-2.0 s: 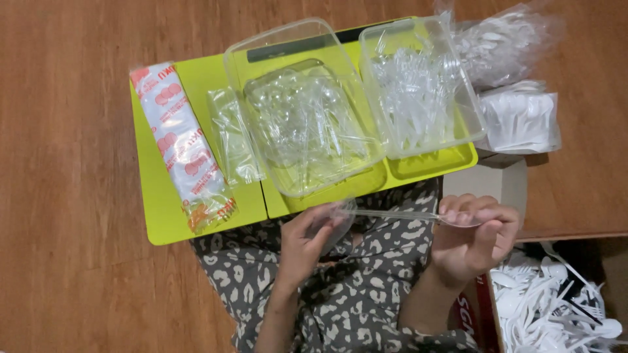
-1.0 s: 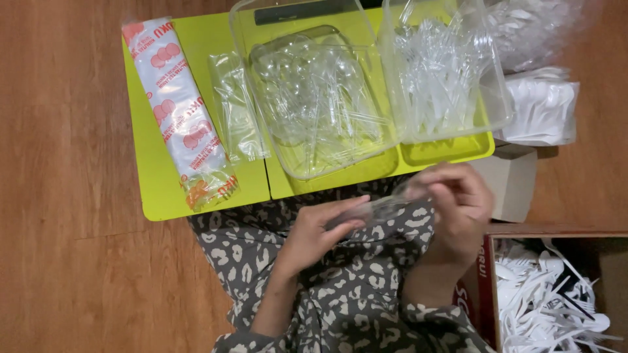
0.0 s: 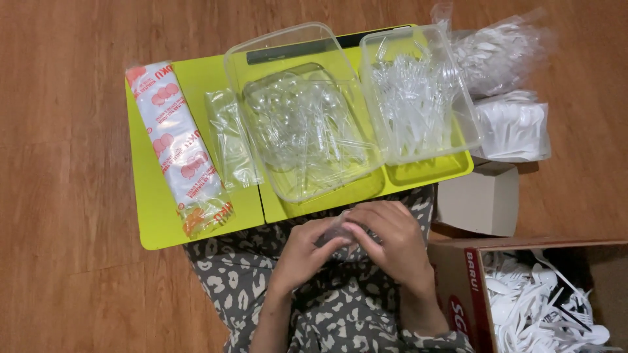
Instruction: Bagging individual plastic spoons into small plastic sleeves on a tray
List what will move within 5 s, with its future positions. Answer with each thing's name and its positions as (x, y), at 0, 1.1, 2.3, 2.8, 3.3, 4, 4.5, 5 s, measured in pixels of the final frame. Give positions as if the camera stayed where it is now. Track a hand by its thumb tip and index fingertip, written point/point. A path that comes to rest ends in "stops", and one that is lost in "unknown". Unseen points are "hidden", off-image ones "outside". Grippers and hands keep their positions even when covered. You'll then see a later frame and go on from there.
clear plastic spoon: (336, 231) (358, 240) (286, 205) (216, 138) (223, 134) (212, 141) stops
small clear plastic sleeve: (334, 233) (358, 240) (289, 207) (220, 142) (226, 135) (222, 145) stops
left hand: (345, 242)/(348, 216) (357, 256)/(355, 241) (293, 242)/(281, 219) (239, 156)/(218, 141) (255, 156)/(242, 142) (206, 248)/(222, 234) (225, 234)/(221, 208) (229, 240)/(220, 213)
right hand: (347, 227)/(348, 216) (382, 224)/(383, 219) (426, 219)/(431, 204) (312, 246)/(307, 241) (257, 220)/(253, 219) (227, 236)/(222, 222) (234, 230)/(227, 211) (234, 229)/(231, 212)

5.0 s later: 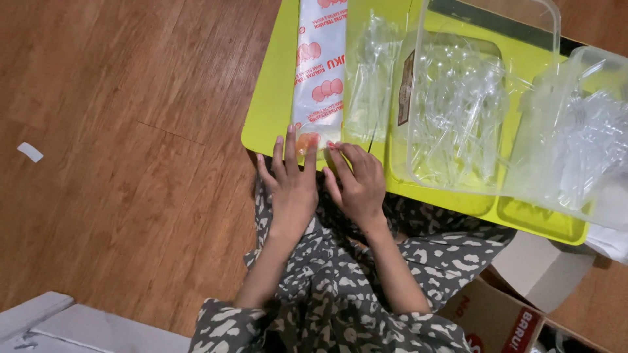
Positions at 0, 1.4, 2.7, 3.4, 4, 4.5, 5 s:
small clear plastic sleeve: hidden hidden (324, 260) (435, 251) (442, 226) (436, 220) (435, 221)
clear plastic fork: hidden hidden hidden hidden hidden (606, 170) outside
left hand: (304, 170)/(314, 142) (302, 165)/(306, 151) (291, 167)/(302, 144) (422, 244)/(428, 237) (442, 226)/(442, 216) (440, 219)/(439, 211) (444, 224)/(444, 215)
right hand: (324, 167)/(330, 149) (317, 165)/(325, 154) (341, 319)/(336, 317) (462, 225)/(480, 218) (563, 173)/(587, 159) (601, 181)/(613, 162) (624, 206)/outside

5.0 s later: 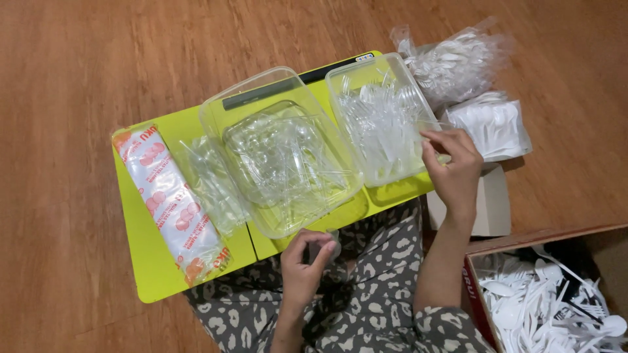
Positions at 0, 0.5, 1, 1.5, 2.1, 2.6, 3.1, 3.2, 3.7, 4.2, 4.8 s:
small clear plastic sleeve: (326, 249) (320, 253) (340, 251) (339, 252) (339, 247) (340, 252) (333, 255) (333, 255) (335, 257) (330, 253) (323, 252)
clear plastic fork: (424, 129) (464, 146) (434, 188) (397, 221) (397, 210) (391, 218) (397, 221) (402, 223) (406, 226) (420, 222) (408, 245)
left hand: (333, 246)/(329, 240) (335, 251)/(330, 236) (340, 258)/(344, 246) (338, 262)/(345, 251) (337, 258)/(342, 251) (339, 256)/(338, 245) (340, 257)/(334, 239) (339, 258)/(333, 243) (346, 259)/(336, 251) (334, 248)/(326, 239) (339, 252)/(323, 238)
right hand: (426, 146)/(425, 132) (492, 160)/(502, 154) (394, 213)/(392, 200) (355, 248)/(355, 240) (356, 242)/(357, 234) (352, 250)/(349, 240) (357, 250)/(356, 244) (361, 248)/(361, 241) (360, 249)/(357, 241) (368, 233)/(367, 228) (348, 252)/(349, 246)

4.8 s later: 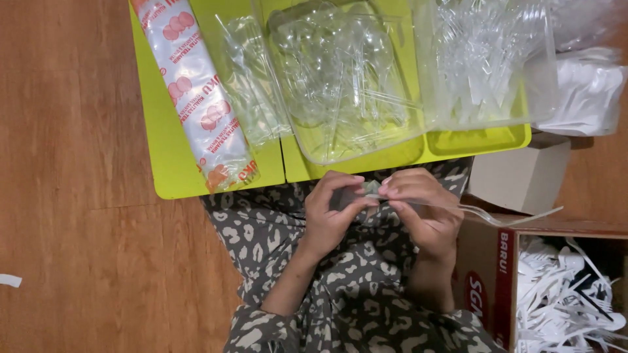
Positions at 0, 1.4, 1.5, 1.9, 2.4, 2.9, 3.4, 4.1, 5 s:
small clear plastic sleeve: (357, 194) (362, 208) (364, 207) (363, 210) (362, 213) (362, 208) (363, 208) (374, 214) (351, 206)
clear plastic fork: (461, 207) (369, 187) (371, 186) (372, 198) (374, 197) (372, 196) (375, 193) (385, 204) (353, 206)
clear plastic spoon: hidden hidden hidden (364, 74) (412, 74) (437, 147) (411, 169) (396, 186) (355, 204)
left hand: (373, 198)/(360, 179) (357, 191)/(353, 182) (357, 193)/(354, 185) (363, 201)/(363, 197) (372, 202)/(367, 198) (376, 201)/(364, 195) (375, 199)/(365, 191) (383, 207)/(378, 192) (363, 209)/(355, 177)
right hand: (387, 199)/(389, 194) (389, 114)/(396, 80) (373, 87)/(382, 59) (362, 76)/(363, 28) (425, 62)/(425, 46) (441, 148)/(447, 131) (409, 173)/(413, 161) (399, 188)/(410, 153) (365, 228)/(359, 203)

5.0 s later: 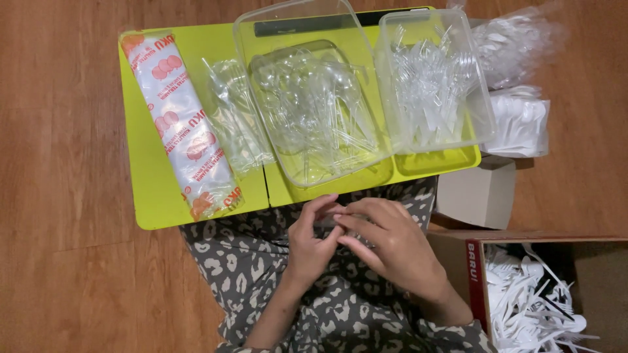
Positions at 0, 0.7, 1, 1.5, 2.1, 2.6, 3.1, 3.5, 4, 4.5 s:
small clear plastic sleeve: (332, 222) (329, 227) (323, 230) (336, 243) (309, 230) (310, 231) (307, 240) (300, 229) (216, 145) (241, 111)
clear plastic fork: (334, 222) (328, 228) (322, 231) (335, 244) (308, 232) (309, 233) (306, 241) (299, 230) (216, 146) (241, 112)
clear plastic spoon: (336, 220) (330, 227) (324, 230) (335, 242) (307, 230) (309, 231) (306, 241) (299, 230) (216, 146) (241, 112)
left hand: (342, 225)/(334, 195) (344, 226)/(331, 202) (347, 244)/(322, 200) (345, 258)/(344, 245) (313, 233)/(310, 235) (317, 236)/(307, 227) (295, 239)/(278, 203) (287, 217)/(281, 199) (166, 96)/(179, 81) (228, 80)/(185, 45)
right hand: (346, 241)/(339, 217) (350, 236)/(349, 218) (351, 230)/(347, 225) (354, 239)/(345, 216) (325, 239)/(316, 193) (324, 241)/(319, 186) (320, 237)/(314, 204) (314, 233)/(314, 202) (311, 220)/(307, 192) (303, 232)/(295, 209)

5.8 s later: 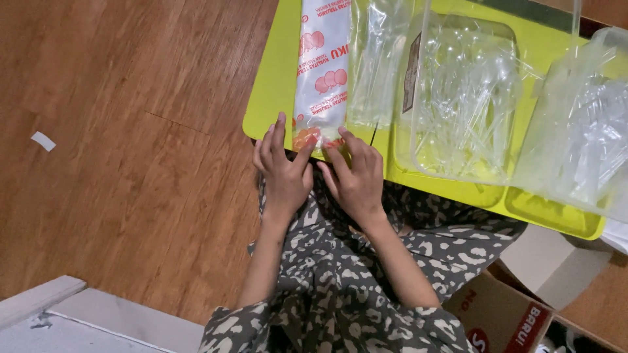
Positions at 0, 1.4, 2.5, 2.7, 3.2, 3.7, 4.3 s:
small clear plastic sleeve: hidden (321, 162) (446, 218) (456, 215) (450, 218) (458, 218) (457, 217)
clear plastic fork: hidden hidden hidden hidden (607, 128) outside (506, 238)
left hand: (306, 153)/(316, 143) (309, 156)/(312, 147) (440, 220)/(436, 209) (448, 222)/(441, 215) (447, 224)/(446, 217) (458, 233)/(455, 214) (447, 222)/(452, 203)
right hand: (317, 159)/(327, 144) (328, 169)/(329, 165) (512, 211)/(511, 206) (601, 176)/(612, 175) (602, 127)/(613, 125) outside (522, 265)/(525, 215)

